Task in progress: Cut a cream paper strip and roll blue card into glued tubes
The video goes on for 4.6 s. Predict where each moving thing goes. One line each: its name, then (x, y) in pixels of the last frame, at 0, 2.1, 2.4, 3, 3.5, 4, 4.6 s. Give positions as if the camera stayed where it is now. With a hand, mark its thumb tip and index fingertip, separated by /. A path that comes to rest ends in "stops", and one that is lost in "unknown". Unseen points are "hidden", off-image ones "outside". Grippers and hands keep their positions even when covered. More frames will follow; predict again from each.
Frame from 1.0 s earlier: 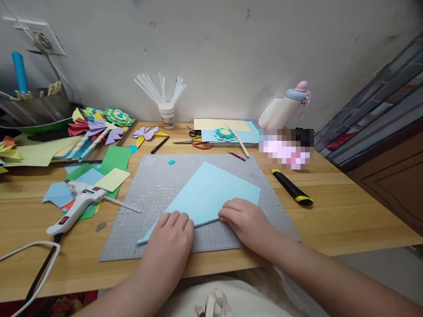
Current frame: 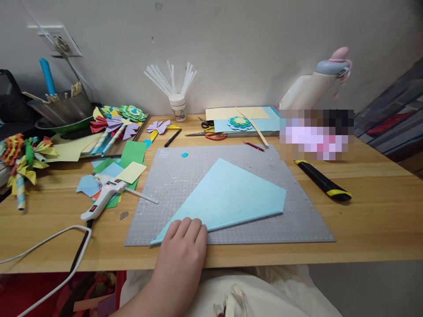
light blue card sheet: (221, 198) (223, 194) (222, 195) (221, 198) (224, 196) (235, 198) (237, 193)
white hot glue gun: (106, 193) (106, 193) (106, 193) hidden hidden (230, 183) (207, 190)

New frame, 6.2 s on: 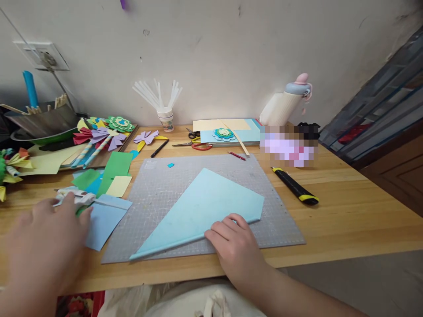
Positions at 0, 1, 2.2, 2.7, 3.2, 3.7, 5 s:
light blue card sheet: (207, 207) (204, 207) (198, 201) (195, 199) (193, 195) (194, 196) (197, 189)
white hot glue gun: (75, 200) (70, 207) stops
left hand: (99, 213)/(96, 201) (198, 258)/(202, 241) (196, 223)/(190, 197) (192, 213)/(188, 191) (191, 203)/(186, 184) (189, 192)/(184, 175) (193, 199)/(194, 199)
right hand: (218, 232)/(210, 244) (207, 269)/(207, 227) (195, 225)/(199, 194) (194, 216)/(196, 190) (192, 205)/(194, 183) (191, 190)/(190, 173) (205, 187)/(201, 186)

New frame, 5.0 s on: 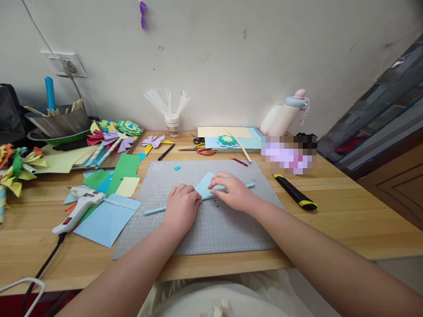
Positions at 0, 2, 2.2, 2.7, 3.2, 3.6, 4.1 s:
light blue card sheet: (204, 191) (208, 219) (213, 215) (228, 214) (232, 215) (221, 212) (214, 215)
white hot glue gun: (83, 203) (140, 205) (185, 212) (212, 209) (210, 207) (196, 210) (181, 215)
left hand: (200, 200)/(200, 201) (144, 211)/(147, 218) (191, 218)/(193, 225) (214, 209)/(212, 224) (212, 207)/(199, 229) (199, 212)/(184, 235) (185, 219)/(165, 241)
right hand: (211, 189)/(207, 189) (216, 231)/(205, 231) (214, 234)/(206, 230) (216, 240)/(208, 234) (217, 238)/(208, 232) stops

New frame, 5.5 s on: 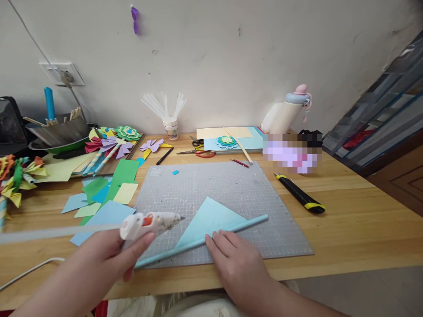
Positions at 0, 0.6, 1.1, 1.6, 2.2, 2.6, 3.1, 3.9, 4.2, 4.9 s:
light blue card sheet: (208, 225) (206, 228) (204, 228) (205, 227) (206, 227) (205, 223) (198, 226) (193, 224) (191, 220) (188, 212)
white hot glue gun: (146, 225) (95, 222) (52, 220) stops
right hand: (218, 249)/(205, 239) (215, 253)/(203, 239) (213, 254)/(203, 239) (214, 256)/(203, 240) (221, 256)/(219, 222) (217, 245)/(217, 213) (200, 264)/(198, 226) (190, 233)/(193, 204) (188, 220)/(191, 196) (186, 202)/(185, 185)

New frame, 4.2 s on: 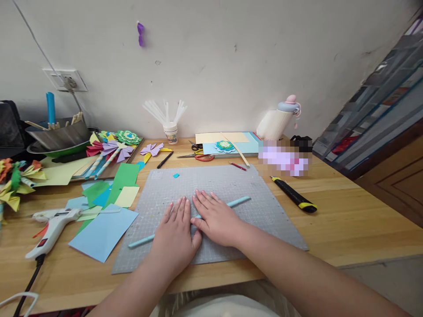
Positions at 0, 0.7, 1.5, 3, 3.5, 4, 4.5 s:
light blue card sheet: (193, 221) (190, 214) (188, 201) (201, 231) (196, 237) (201, 237) (204, 233)
left hand: (197, 227)/(190, 203) (201, 219)/(187, 192) (186, 205)/(188, 197) (189, 232)/(199, 228) (187, 237)/(192, 238) (191, 241)/(201, 241) (198, 238)/(206, 237)
right hand: (190, 220)/(192, 198) (188, 203)/(186, 187) (181, 184)/(177, 175) (208, 236)/(216, 242) (216, 247)/(201, 234) (228, 238)/(205, 237) (214, 221)/(206, 217)

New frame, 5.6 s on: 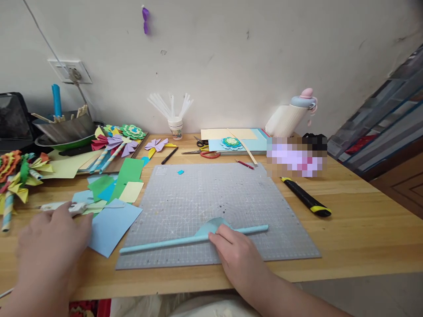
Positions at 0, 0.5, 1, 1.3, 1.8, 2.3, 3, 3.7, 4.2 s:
white hot glue gun: (66, 210) (100, 215) (150, 222) (195, 218) (209, 213) (204, 212) (186, 218) (185, 221) hidden
right hand: (221, 239)/(208, 244) (218, 239)/(210, 243) (223, 257)/(210, 236) (222, 260)/(210, 236) stops

